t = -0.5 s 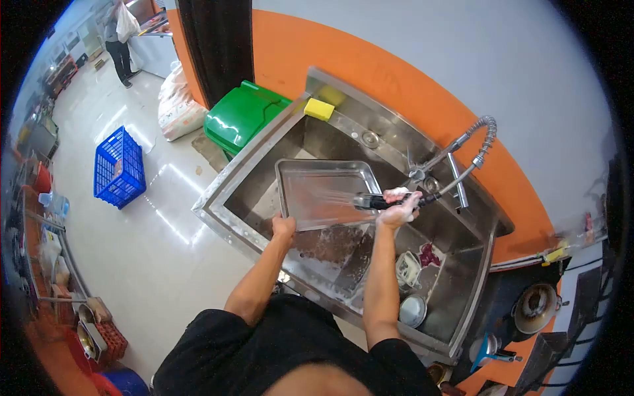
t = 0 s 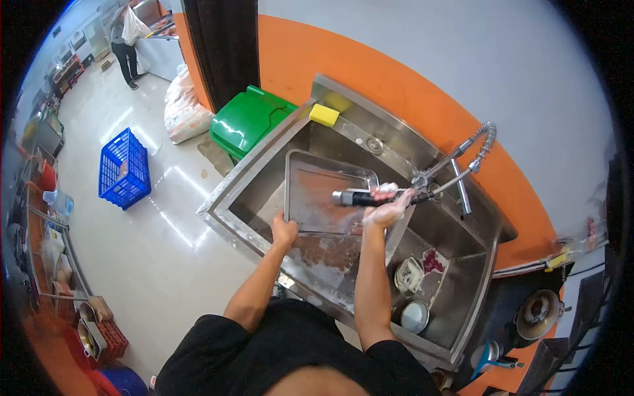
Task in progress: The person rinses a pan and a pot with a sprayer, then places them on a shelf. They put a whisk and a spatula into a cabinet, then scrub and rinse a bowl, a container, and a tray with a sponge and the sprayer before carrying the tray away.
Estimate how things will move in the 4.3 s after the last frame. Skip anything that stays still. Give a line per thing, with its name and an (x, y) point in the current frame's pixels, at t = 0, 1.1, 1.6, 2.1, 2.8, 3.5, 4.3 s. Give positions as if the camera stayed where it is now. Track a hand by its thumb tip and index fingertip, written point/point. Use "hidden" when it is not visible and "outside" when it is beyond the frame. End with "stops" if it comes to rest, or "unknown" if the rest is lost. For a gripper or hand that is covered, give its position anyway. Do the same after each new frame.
rectangular steel tray: (330, 193) (321, 184) (319, 203) (323, 195) (331, 181) (336, 206) (322, 202)
black and chrome faucet sprayer: (364, 198) (353, 203) (374, 204) (388, 195) (375, 208) stops
left hand: (288, 219)/(285, 208) (294, 211)/(305, 189) (274, 213)/(276, 201) (288, 209)/(289, 188) (289, 204)/(287, 184) (308, 206)/(316, 208) (299, 220)/(299, 206)
right hand: (416, 190)/(393, 194) (409, 185)/(387, 194) (414, 191)/(394, 198) (423, 190)/(404, 193) (400, 187)/(387, 197) (417, 200)/(397, 205) (414, 190)/(397, 199)

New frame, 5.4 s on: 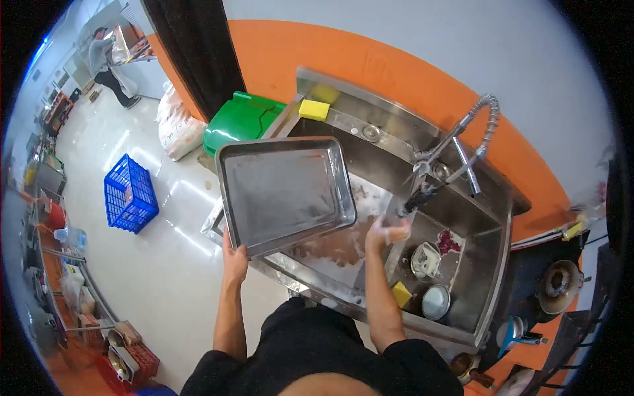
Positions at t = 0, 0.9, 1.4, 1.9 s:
rectangular steel tray: (285, 194) (307, 180) (214, 221) hidden
left hand: (245, 246)/(234, 220) (247, 269)/(254, 237) (224, 291)/(207, 270) unknown
right hand: (381, 208)/(397, 212) (314, 188)/(313, 191) (323, 228)/(322, 230) unknown

